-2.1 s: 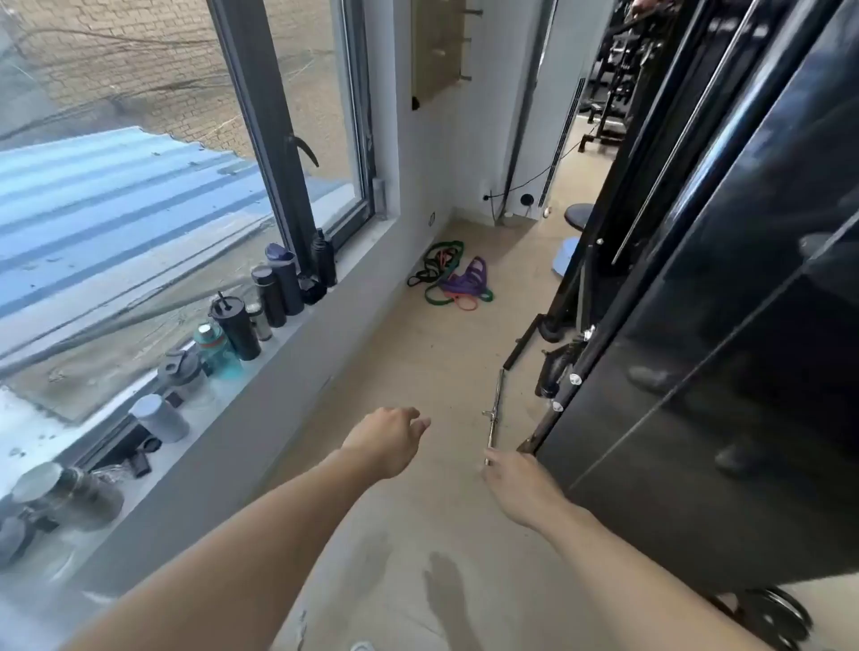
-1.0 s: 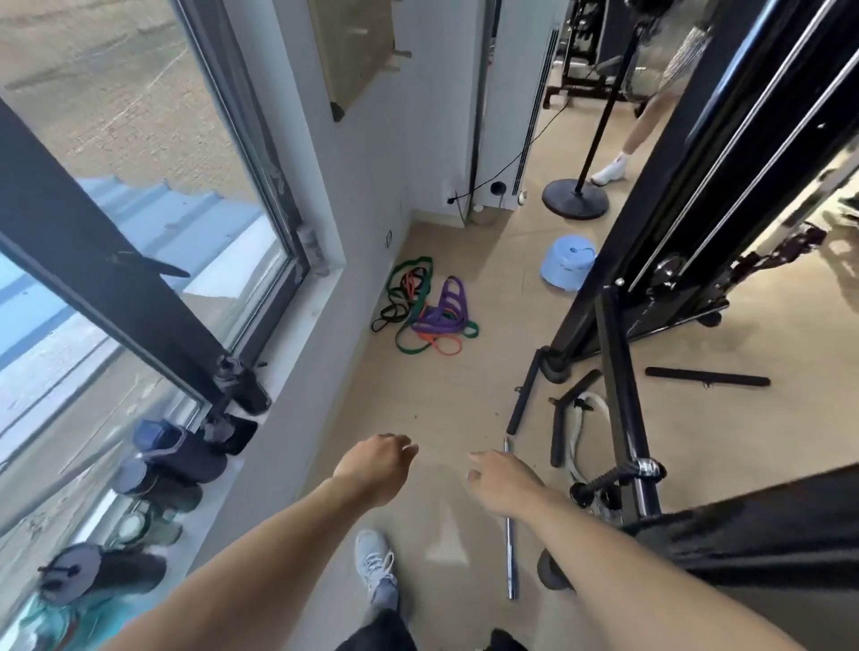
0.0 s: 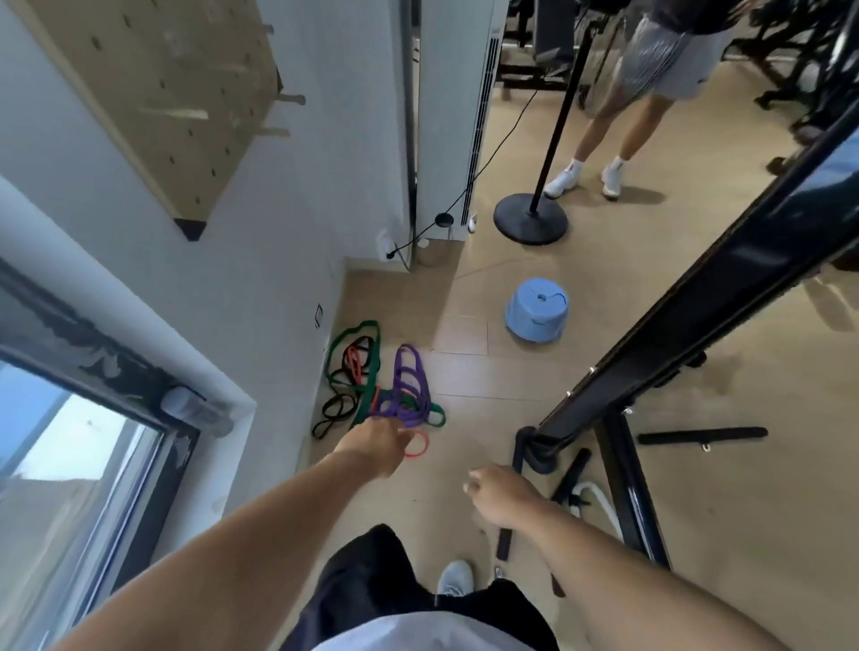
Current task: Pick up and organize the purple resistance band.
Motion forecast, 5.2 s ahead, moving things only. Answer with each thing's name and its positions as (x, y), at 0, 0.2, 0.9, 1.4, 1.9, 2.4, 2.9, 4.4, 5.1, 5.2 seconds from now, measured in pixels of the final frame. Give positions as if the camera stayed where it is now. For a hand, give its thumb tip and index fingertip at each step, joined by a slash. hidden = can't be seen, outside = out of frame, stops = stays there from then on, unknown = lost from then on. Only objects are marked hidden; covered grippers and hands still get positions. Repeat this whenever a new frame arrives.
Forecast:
purple resistance band: (405, 391) (405, 391) (405, 391) (405, 391) (405, 391) (405, 391) (405, 391) (401, 396) (435, 351) (444, 359)
left hand: (409, 431)/(403, 436) (408, 382)/(406, 387) (376, 266)/(372, 281) (400, 272)/(407, 287) (443, 277)/(452, 289) (441, 266)/(446, 277) (447, 318)/(449, 329) (445, 361)/(430, 370) (464, 331)/(462, 331) (466, 335)/(465, 333)
right hand: (469, 483)/(477, 504) (459, 432)/(472, 445) (439, 268)/(446, 270) (426, 236)/(430, 221) (451, 239)/(446, 245) (440, 241)/(435, 251) (439, 308)/(432, 316) (425, 382)/(411, 385) (468, 314)/(458, 321) (475, 320)/(461, 327)

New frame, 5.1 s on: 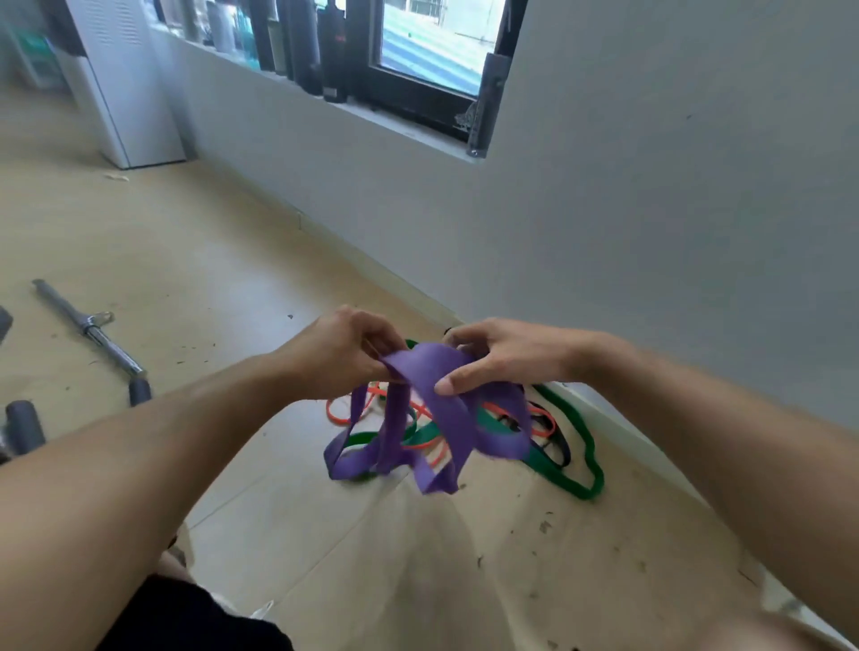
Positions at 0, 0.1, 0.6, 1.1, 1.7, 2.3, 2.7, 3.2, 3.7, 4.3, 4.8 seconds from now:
purple resistance band: (429, 383) (404, 400) (394, 410) (416, 415) (396, 404) (414, 400) (397, 381) (409, 445) (427, 384) (404, 345) (434, 408)
left hand: (403, 375)/(405, 359) (391, 377)/(395, 367) (393, 391)/(378, 371) (414, 430)/(418, 368) (419, 395)/(417, 381) (440, 405)/(436, 388) (411, 353)/(412, 339) (469, 371)/(470, 322) (433, 418)/(436, 388) (449, 333)/(425, 314) (481, 359)/(471, 300)
right hand: (436, 391)/(439, 374) (411, 416)/(424, 389) (411, 414)/(410, 373) (456, 395)/(427, 362) (466, 381)/(449, 344) (454, 355)/(455, 336) (515, 332)/(503, 328) (429, 402)/(431, 364) (486, 301)/(493, 282) (481, 401)/(487, 374) (414, 413)/(427, 387)

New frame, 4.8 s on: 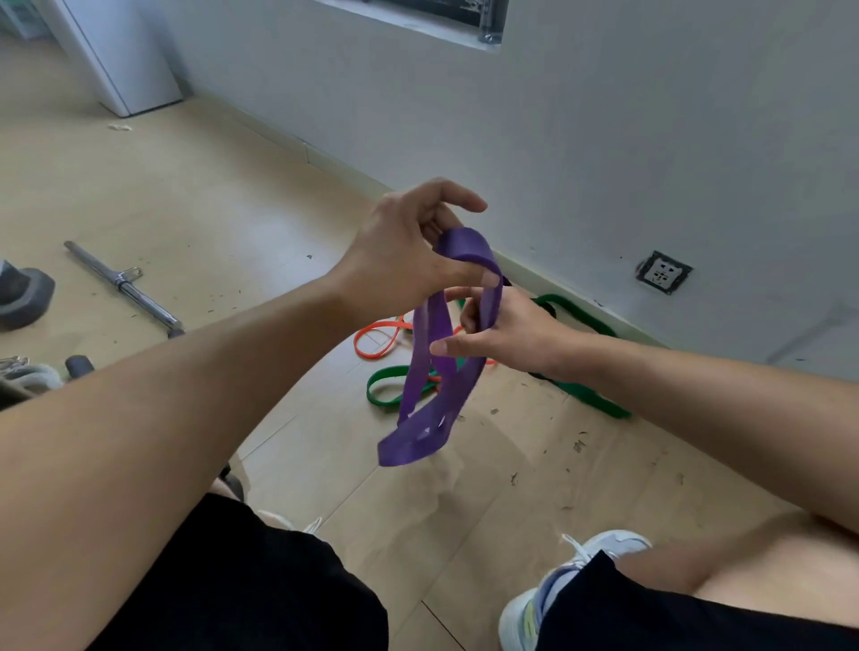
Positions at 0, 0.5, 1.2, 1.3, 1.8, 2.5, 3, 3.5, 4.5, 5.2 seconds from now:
purple resistance band: (450, 336) (449, 336) (457, 351) (456, 350) (469, 338) (492, 272) (470, 355) (425, 302) (391, 320) (400, 310)
left hand: (495, 277)/(481, 209) (506, 274)/(489, 205) (481, 313)/(465, 277) (478, 307)/(457, 288) (506, 297)/(472, 258) (495, 317)/(487, 319) (493, 283)/(485, 299) (419, 236)/(406, 253) (348, 255)/(339, 263) (360, 246)/(358, 254)
right hand: (428, 342)/(441, 314) (420, 349)/(425, 324) (433, 334)/(450, 331) (431, 332)/(454, 332) (424, 340)/(444, 338) (495, 203)/(484, 224) (497, 269)/(485, 329) (459, 384)/(459, 359) (507, 402)/(496, 374) (513, 361)/(510, 364)

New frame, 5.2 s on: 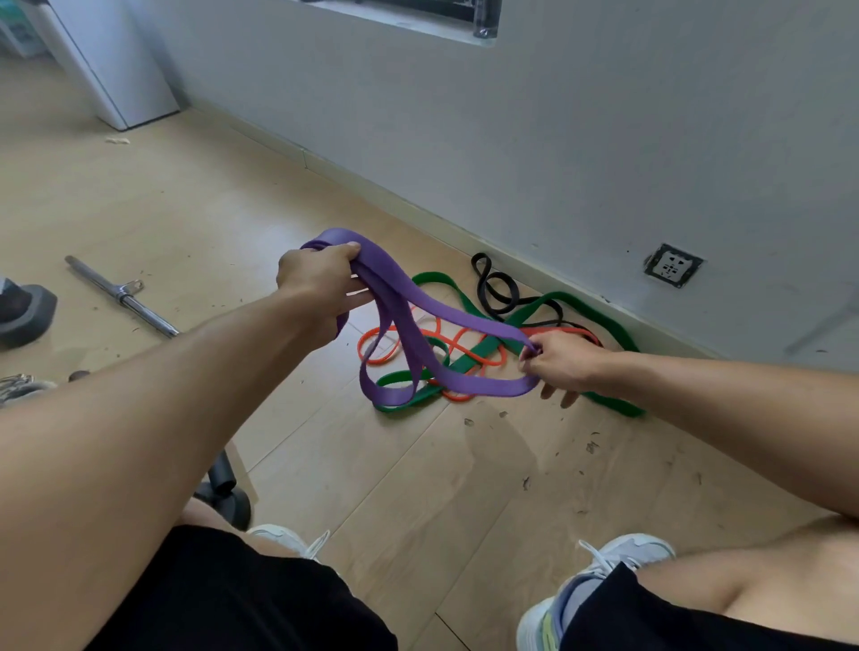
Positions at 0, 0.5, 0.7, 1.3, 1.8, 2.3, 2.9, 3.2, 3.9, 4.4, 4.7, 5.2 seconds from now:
purple resistance band: (403, 315) (426, 312) (449, 330) (463, 305) (478, 337) (472, 340) (467, 335) (453, 331) (445, 311) (453, 350) (445, 354) (462, 345)
left hand: (358, 251)/(357, 259) (416, 258)/(406, 265) (432, 262)/(428, 274) (435, 305)/(416, 305) (469, 349)/(463, 316) (472, 340)/(458, 310) (466, 320)/(457, 294) (450, 320)/(449, 293) (436, 307)/(434, 279) (462, 336)/(452, 299) (454, 338)/(450, 297) (453, 336)/(452, 297)
right hand: (521, 363)/(518, 367) (433, 341)/(449, 285) (431, 351)/(436, 325) (476, 318)/(462, 295) (495, 342)/(473, 318) (484, 326)/(472, 296) (488, 361)/(477, 338) (493, 354)/(479, 346) (501, 349)/(496, 339) (465, 361)/(453, 317) (455, 349)/(448, 317) (478, 326)/(470, 299)

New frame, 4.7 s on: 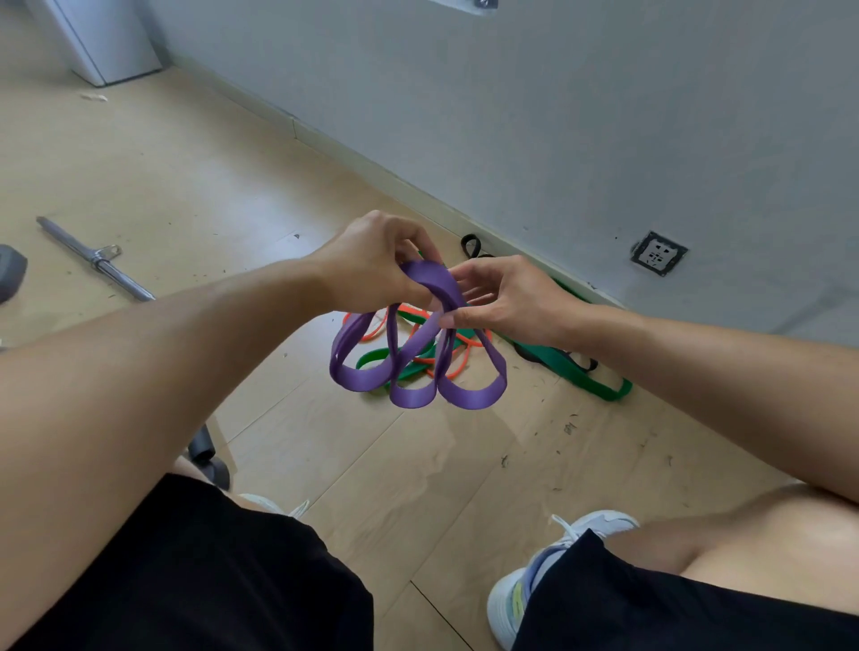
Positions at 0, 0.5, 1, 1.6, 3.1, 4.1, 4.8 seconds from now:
purple resistance band: (429, 325) (444, 318) (491, 324) (481, 323) outside outside outside
left hand: (440, 309)/(437, 268) (439, 307)/(439, 268) (490, 296)/(489, 268) (489, 261)/(490, 250) unknown
right hand: (440, 321)/(434, 288) (464, 299)/(457, 271) (515, 288)/(508, 259) (501, 270)/(499, 248) unknown

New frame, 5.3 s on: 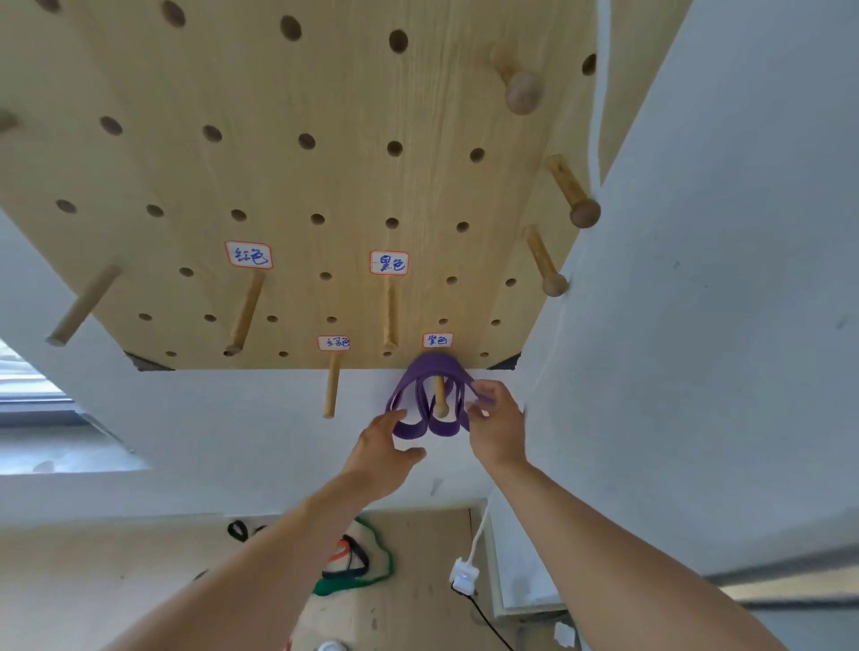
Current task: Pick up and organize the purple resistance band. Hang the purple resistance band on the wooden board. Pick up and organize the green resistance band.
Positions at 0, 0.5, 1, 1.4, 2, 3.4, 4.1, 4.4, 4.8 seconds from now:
green resistance band: (342, 583) (342, 583) (342, 583) (342, 583) (342, 583) outside outside outside outside
thin orange-red resistance band: (336, 553) (336, 553) (336, 553) (336, 553) (336, 553) outside outside stops
left hand: (419, 451)/(401, 412) (367, 529)/(345, 490) outside outside outside outside outside outside outside
right hand: (472, 406)/(472, 388) (428, 499)/(422, 493) (312, 637)/(304, 637) outside outside (266, 640)/(256, 620) outside outside outside

